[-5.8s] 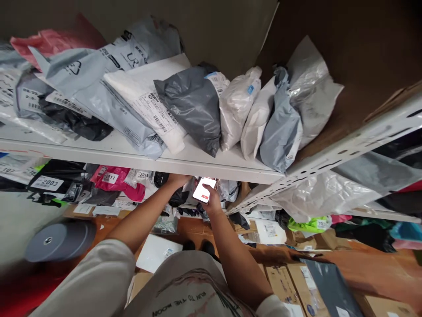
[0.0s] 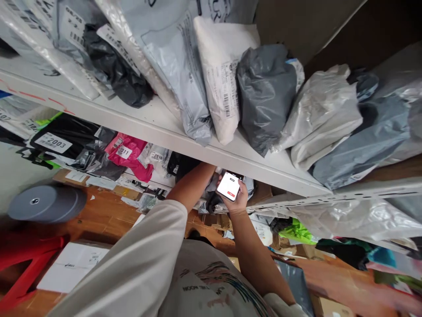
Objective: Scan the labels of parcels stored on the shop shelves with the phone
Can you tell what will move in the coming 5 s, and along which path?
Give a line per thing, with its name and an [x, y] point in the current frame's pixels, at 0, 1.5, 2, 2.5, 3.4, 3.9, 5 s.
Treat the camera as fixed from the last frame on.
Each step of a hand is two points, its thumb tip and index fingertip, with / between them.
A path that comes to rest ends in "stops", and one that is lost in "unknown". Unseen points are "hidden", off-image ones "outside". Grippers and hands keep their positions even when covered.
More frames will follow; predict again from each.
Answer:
smartphone: [229, 185] [242, 187] [235, 208] [227, 203] [231, 206] [237, 208] [219, 223]
white plastic parcel: hidden [211, 180] [209, 180] [219, 171] [219, 171] hidden [211, 177]
right hand: [236, 179]/[229, 174] [249, 179]/[242, 174] [243, 204]/[236, 199] [241, 205]/[231, 194] [248, 209]/[232, 197] [244, 226]/[238, 198] [227, 253]/[218, 208]

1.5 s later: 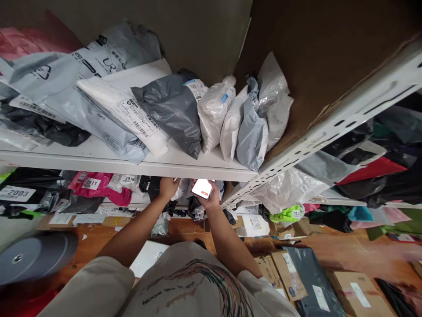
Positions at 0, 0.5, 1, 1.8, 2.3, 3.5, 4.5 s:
smartphone: [203, 188] [192, 209] [184, 207] [185, 209] [189, 210] [173, 228] [168, 234]
white plastic parcel: [181, 188] [177, 190] [185, 178] [185, 178] hidden [178, 186] [179, 188]
left hand: [181, 174]/[181, 174] [177, 180]/[170, 188] [173, 183]/[172, 185] [173, 184]/[172, 185] unknown
right hand: [206, 179]/[202, 176] [196, 204]/[195, 201] [195, 205]/[189, 198] [197, 208]/[190, 200] [193, 224]/[193, 200] [179, 253]/[175, 215] [174, 262]/[169, 219]

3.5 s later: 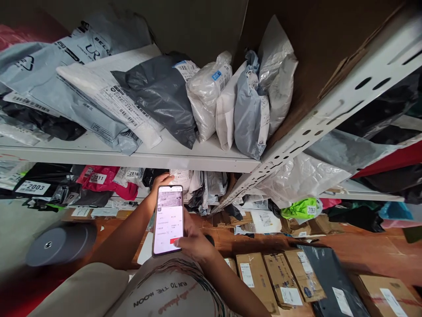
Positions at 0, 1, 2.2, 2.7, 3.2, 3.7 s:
smartphone: [169, 220] [163, 226] [198, 191] [201, 190] [205, 189] [209, 188]
right hand: [173, 246]/[172, 207] [168, 255]/[166, 212] [196, 189]/[196, 181] [197, 189]/[198, 182] [199, 188]/[204, 181] [202, 185]/[205, 181]

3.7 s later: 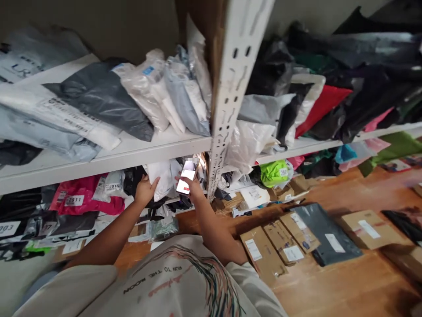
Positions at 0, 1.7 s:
white plastic parcel: [160, 179] [163, 168]
right hand: [179, 176]/[182, 172] [190, 171]/[182, 173]

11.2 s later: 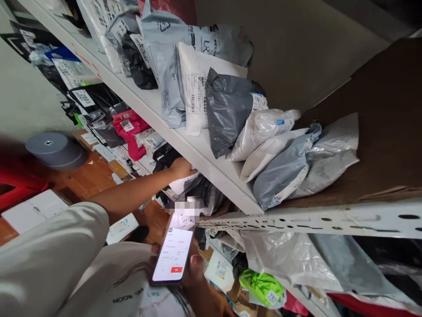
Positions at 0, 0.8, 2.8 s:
smartphone: [175, 247] [186, 242] [182, 185]
dark grey plastic parcel: [206, 195] [187, 192] hidden
left hand: [195, 170]/[197, 163] [198, 179]/[196, 171] unknown
right hand: [193, 258]/[172, 234] [180, 243]/[187, 230] [191, 190]/[190, 184]

